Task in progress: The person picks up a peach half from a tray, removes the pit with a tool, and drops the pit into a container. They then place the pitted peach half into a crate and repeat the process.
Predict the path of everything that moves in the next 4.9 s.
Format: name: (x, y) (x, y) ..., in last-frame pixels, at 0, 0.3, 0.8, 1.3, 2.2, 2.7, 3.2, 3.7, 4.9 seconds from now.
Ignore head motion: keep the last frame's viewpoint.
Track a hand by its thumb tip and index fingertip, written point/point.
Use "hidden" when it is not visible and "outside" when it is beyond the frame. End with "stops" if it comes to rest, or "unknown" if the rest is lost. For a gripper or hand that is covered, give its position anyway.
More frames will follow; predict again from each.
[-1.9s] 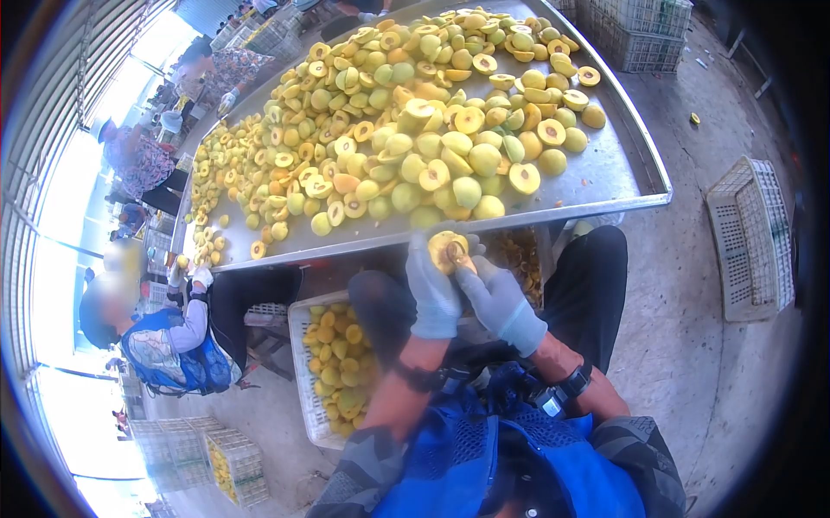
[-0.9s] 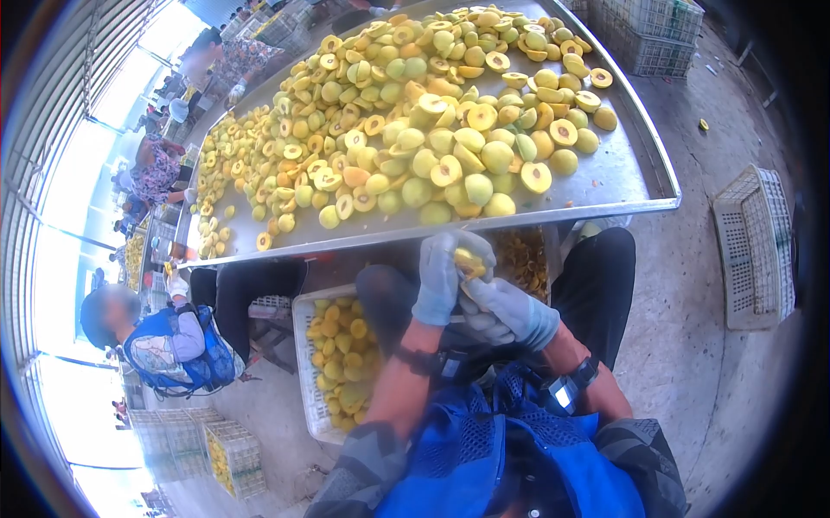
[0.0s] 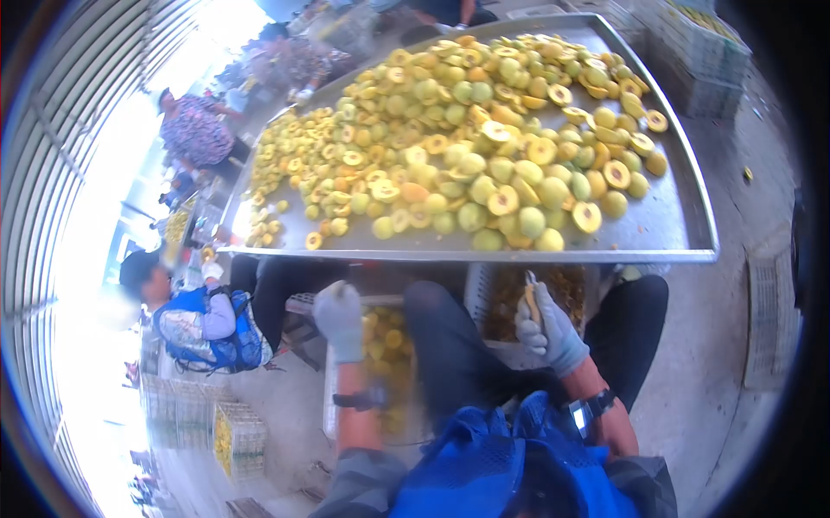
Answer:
wooden-handled pitting tool: (532, 298) (531, 298) (524, 305) (520, 300) (505, 285) (509, 293) (512, 302) (514, 318) (537, 296)
yellow peach half: hidden hidden hidden (458, 240) (487, 274) (502, 278) (513, 277) (516, 288) (476, 273)
left hand: (347, 285)/(342, 281) (450, 230)/(440, 213) (485, 218)/(469, 201) (486, 254)/(467, 224) (480, 256)/(504, 254) (475, 256)/(510, 257) (488, 254)/(521, 266) (506, 259)/(530, 282) (494, 269)/(481, 247)
right hand: (542, 283)/(526, 313) (541, 283)/(524, 310) (532, 289)/(514, 313) (523, 296)/(510, 316) (504, 290)/(499, 307) (507, 295)/(501, 319) (520, 294)/(513, 328) (527, 300)/(514, 337) (548, 281)/(533, 313)

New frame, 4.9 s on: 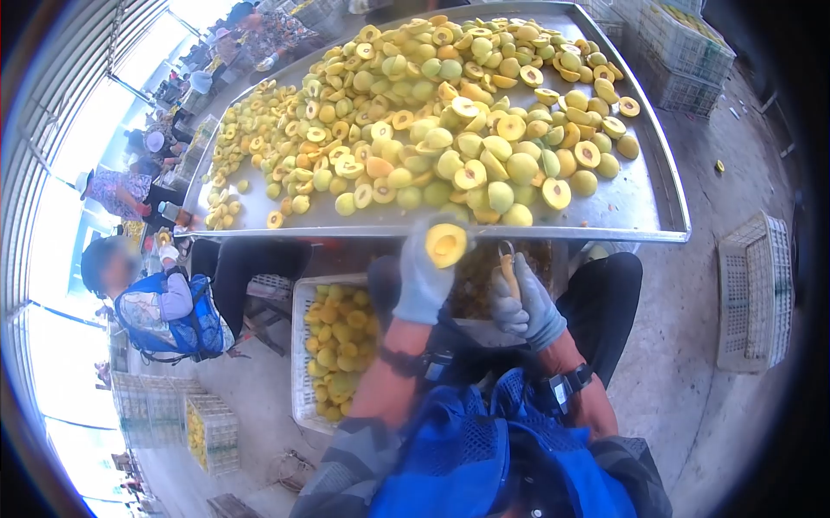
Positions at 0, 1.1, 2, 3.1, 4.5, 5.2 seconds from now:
wooden-handled pitting tool: (508, 269) (492, 275) (478, 259) (462, 269) (464, 276) (472, 285)
yellow peach half: (398, 177) (400, 173) (429, 224) (444, 254) (453, 259) (462, 263)
left hand: (464, 240)/(450, 217) (414, 175)/(396, 168) (405, 221)/(430, 199) (409, 228)/(452, 229) (420, 235)/(456, 238) (436, 230)/(475, 248)
right hand: (520, 254)/(505, 287) (494, 262)/(481, 287) (480, 264)/(471, 287) (458, 272)/(461, 293) (457, 281)/(458, 299) (464, 290)/(460, 319)

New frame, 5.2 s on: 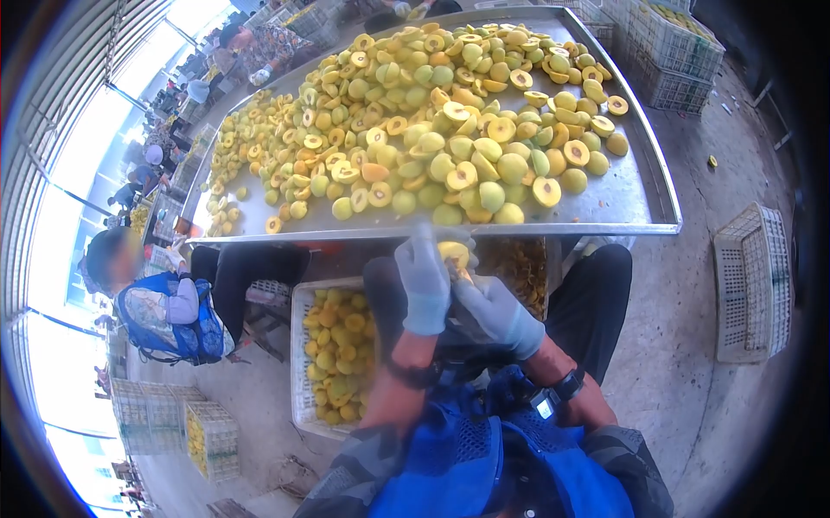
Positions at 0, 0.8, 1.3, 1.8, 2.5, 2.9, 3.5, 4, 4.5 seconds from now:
wooden-handled pitting tool: (463, 277) (473, 296) (486, 271) (474, 271) (472, 266) (459, 256) (471, 258) (465, 264) (464, 264)
yellow peach half: (453, 255) (469, 265) (387, 263) hidden hidden hidden hidden hidden hidden
yellow peach half: (403, 202) (403, 202) (403, 202) (403, 202) (407, 196) (429, 230) (457, 247) stops
left hand: (427, 225)/(465, 242) (451, 224)/(488, 259) (366, 239)/(379, 241) (305, 273)/(302, 270) (415, 202)/(408, 192) (404, 232)/(428, 208) (429, 233)/(457, 226) (426, 229)/(456, 230) (434, 237)/(462, 231)
right hand: (456, 282)/(453, 311) (483, 280)/(487, 315) (492, 258)/(486, 300) (477, 257)/(470, 294) (477, 255)/(462, 283) (461, 256)/(456, 282) (469, 262)/(467, 267) (462, 267)/(457, 282) (458, 286)/(450, 288)

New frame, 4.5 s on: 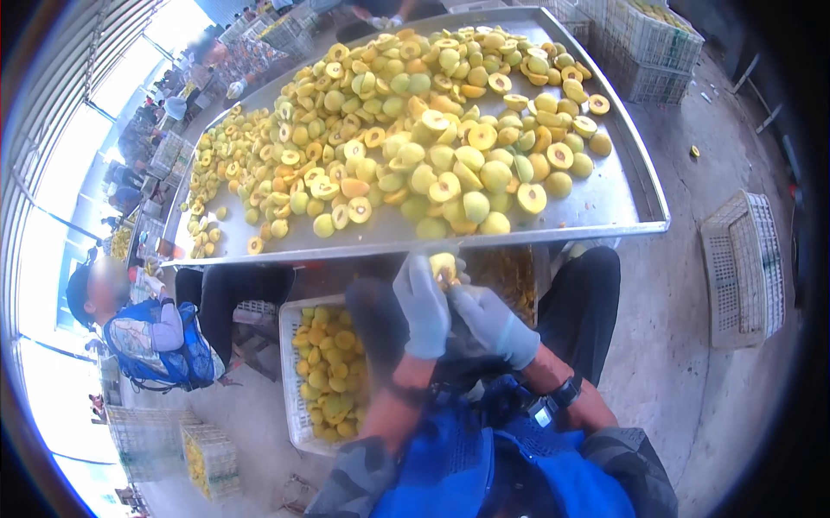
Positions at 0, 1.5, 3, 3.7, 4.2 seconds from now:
wooden-handled pitting tool: (453, 281) (470, 305) (471, 280) (464, 277) (461, 269)
yellow peach half: (442, 268) (470, 275) hidden hidden hidden
yellow peach half: (359, 210) (359, 210) (359, 210) (379, 208) (427, 247)
left hand: (421, 256)/(449, 249) (456, 248)/(477, 266) (313, 252)/(305, 246) (384, 209)/(374, 201) (428, 243)/(432, 225)
right hand: (448, 304)/(440, 306) (478, 287)/(471, 325) (473, 265)/(466, 294) (465, 277)/(459, 294) (462, 274)/(458, 296)

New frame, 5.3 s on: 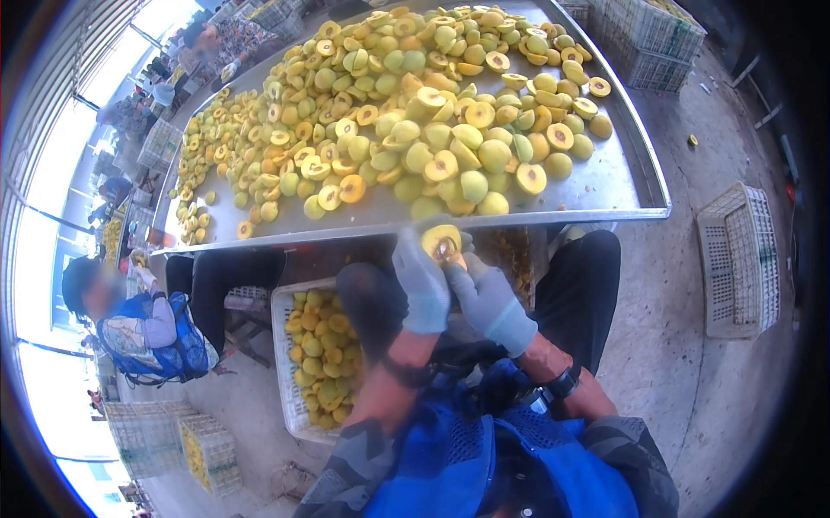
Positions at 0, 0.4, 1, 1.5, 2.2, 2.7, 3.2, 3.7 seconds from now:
wooden-handled pitting tool: (455, 260) (455, 266) (450, 280) (460, 294) (480, 263) (459, 264) (458, 266) (468, 268)
yellow peach half: (441, 243) (444, 247) (448, 257) (453, 263) hidden hidden hidden hidden
orange-yellow peach half: (351, 189) (351, 189) (351, 189) (351, 189) (351, 189) (351, 189) (332, 177) (295, 244)
left hand: (410, 226)/(442, 220) (407, 225)/(450, 229) (418, 230)/(459, 243) (429, 229)/(472, 255) (276, 266)/(286, 270) (345, 194)/(334, 202) (370, 184)/(348, 183) (343, 202)/(361, 194)
right hand: (451, 266)/(454, 274) (449, 271)/(451, 280) (452, 280)/(458, 315) (471, 277)/(474, 312) (491, 244)/(476, 277) (462, 251)/(453, 276) (458, 263)/(455, 285) (466, 261)/(460, 280)

